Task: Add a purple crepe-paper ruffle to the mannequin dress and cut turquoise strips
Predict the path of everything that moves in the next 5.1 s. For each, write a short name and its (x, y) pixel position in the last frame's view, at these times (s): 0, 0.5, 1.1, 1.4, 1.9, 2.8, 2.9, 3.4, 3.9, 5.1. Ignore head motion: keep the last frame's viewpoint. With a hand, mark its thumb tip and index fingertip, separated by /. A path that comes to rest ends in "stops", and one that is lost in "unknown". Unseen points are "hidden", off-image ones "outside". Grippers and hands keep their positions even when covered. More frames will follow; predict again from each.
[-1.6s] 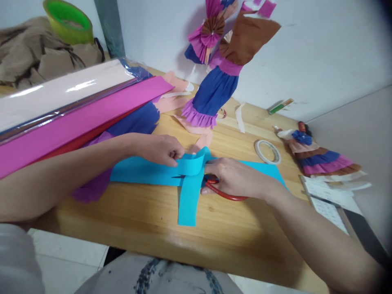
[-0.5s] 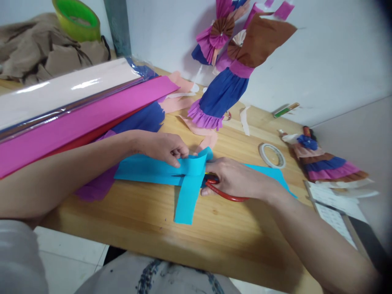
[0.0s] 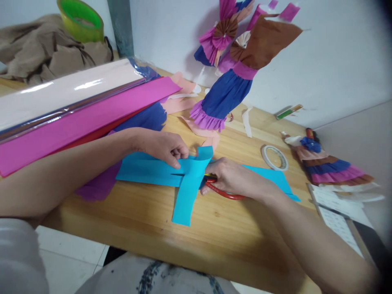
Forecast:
scissors with red and yellow handles: (209, 179) (208, 180) (203, 177) (203, 177) (197, 177) (192, 175) (189, 175) (186, 178) (183, 174) (178, 173)
large turquoise crepe paper sheet: (175, 171) (174, 171) (171, 170) (171, 169) (253, 179) (250, 180) (248, 179) (244, 181) (241, 181) (235, 181)
turquoise crepe paper strip: (189, 185) (189, 184) (184, 181) (185, 180) (177, 177) (172, 175) (170, 175) (168, 174) (168, 171) (165, 170)
left hand: (176, 167)/(173, 162) (170, 163)/(181, 165) (170, 167)/(176, 166) (163, 165)/(162, 163) (164, 164)/(170, 166) (158, 166)/(157, 154) (158, 166)/(158, 156) (156, 169)/(162, 166) (159, 167)/(160, 160) (156, 168)/(166, 162)
right hand: (198, 187)/(201, 189) (198, 189)/(201, 191) (190, 185)/(194, 187) (191, 185)/(196, 187) (184, 187)/(186, 187) (178, 187)/(178, 181) (176, 187)/(176, 180) (172, 183)/(177, 183) (177, 176)/(176, 182) (171, 173)/(173, 181)

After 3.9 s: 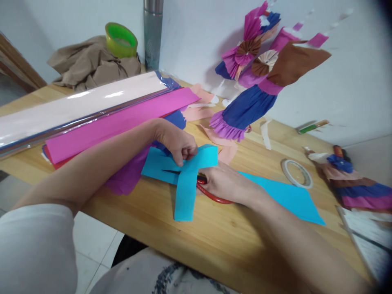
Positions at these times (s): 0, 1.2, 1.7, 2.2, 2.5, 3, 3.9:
scissors with red and yellow handles: (202, 179) (197, 177) (194, 177) (192, 178) (189, 177) (188, 178) (181, 182)
large turquoise crepe paper sheet: (266, 190) (260, 190) (257, 188) (254, 188) (252, 188) (251, 188) hidden
turquoise crepe paper strip: (189, 174) (186, 172) (183, 171) (180, 171) (178, 170) (177, 170) hidden
left hand: (180, 169)/(181, 163) (178, 169)/(187, 165) (177, 168)/(187, 166) (178, 167)/(190, 165) (176, 164)/(190, 169) (176, 164)/(187, 165) unknown
right hand: (195, 180)/(194, 186) (190, 177)/(192, 184) (188, 176)/(191, 184) (184, 180)/(187, 186) (181, 180)/(182, 184) (181, 179)/(181, 183) (168, 187)/(167, 184)

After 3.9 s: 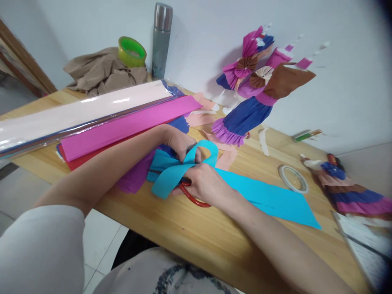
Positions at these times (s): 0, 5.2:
scissors with red and yellow handles: (185, 183) (259, 195)
right hand: (174, 187)/(172, 185) (253, 192)/(241, 185)

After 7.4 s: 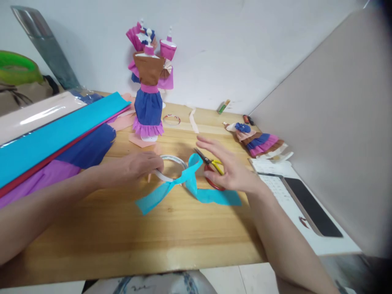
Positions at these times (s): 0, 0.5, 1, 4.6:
turquoise crepe paper strip: (189, 175) (186, 181) (177, 196) (170, 227)
white tape roll: (171, 167) (165, 158) (166, 161) (177, 158)
peach crepe paper scrap: (153, 151) (153, 151) hidden (124, 120)
left hand: (150, 170)/(154, 177) (150, 162)/(151, 166) (155, 167)/(154, 171) (118, 121)/(122, 124)
right hand: (204, 165)/(196, 147) (191, 185)/(195, 188) (182, 199)/(189, 209) (189, 167)/(176, 162)

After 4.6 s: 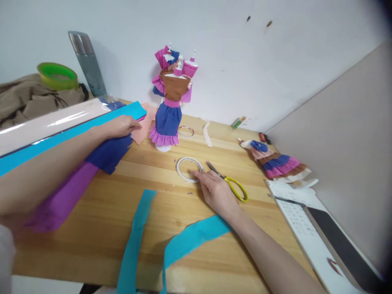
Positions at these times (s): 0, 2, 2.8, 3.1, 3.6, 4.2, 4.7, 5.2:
turquoise crepe paper strip: (178, 245) (178, 245) (178, 245) (178, 245) (178, 245) (182, 231) (179, 234) (175, 232)
white tape roll: (189, 169) (195, 173) (197, 169) (194, 164) (193, 167) (193, 175) (189, 164) (183, 167)
left hand: (137, 127)/(140, 130) (177, 166)/(173, 173) (189, 170)/(180, 179) (187, 160)/(183, 173) (188, 167)/(183, 176) (189, 172)/(186, 184) (187, 159)/(185, 173) (186, 163)/(183, 176)
right hand: (201, 181)/(188, 174) (211, 180)/(208, 182) (225, 169)/(215, 168) (220, 204)/(221, 202) (228, 208)/(229, 208) (227, 206)/(227, 213) (222, 207)/(217, 203) (217, 197)/(225, 197)

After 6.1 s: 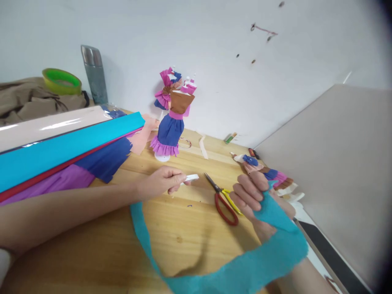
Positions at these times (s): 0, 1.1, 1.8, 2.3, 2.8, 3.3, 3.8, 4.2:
turquoise crepe paper strip: (230, 276) (218, 253) (211, 250) (205, 236) (214, 232) (203, 233) (201, 233) (200, 234)
white tape roll: (189, 179) (188, 174) (182, 173) (188, 174) (191, 178) (189, 177) (187, 179) (185, 180)
left hand: (190, 176)/(179, 190) (187, 180)/(187, 185) (184, 181)/(182, 188) (186, 184)/(186, 188) (191, 191)/(187, 195) (189, 188)/(185, 195) stops
right hand: (263, 186)/(257, 192) (201, 187)/(206, 193) (198, 194)/(195, 198) (229, 201)/(226, 207) (213, 184)/(215, 190) (200, 182)/(204, 189) (198, 181)/(203, 187) (195, 183)/(199, 189)

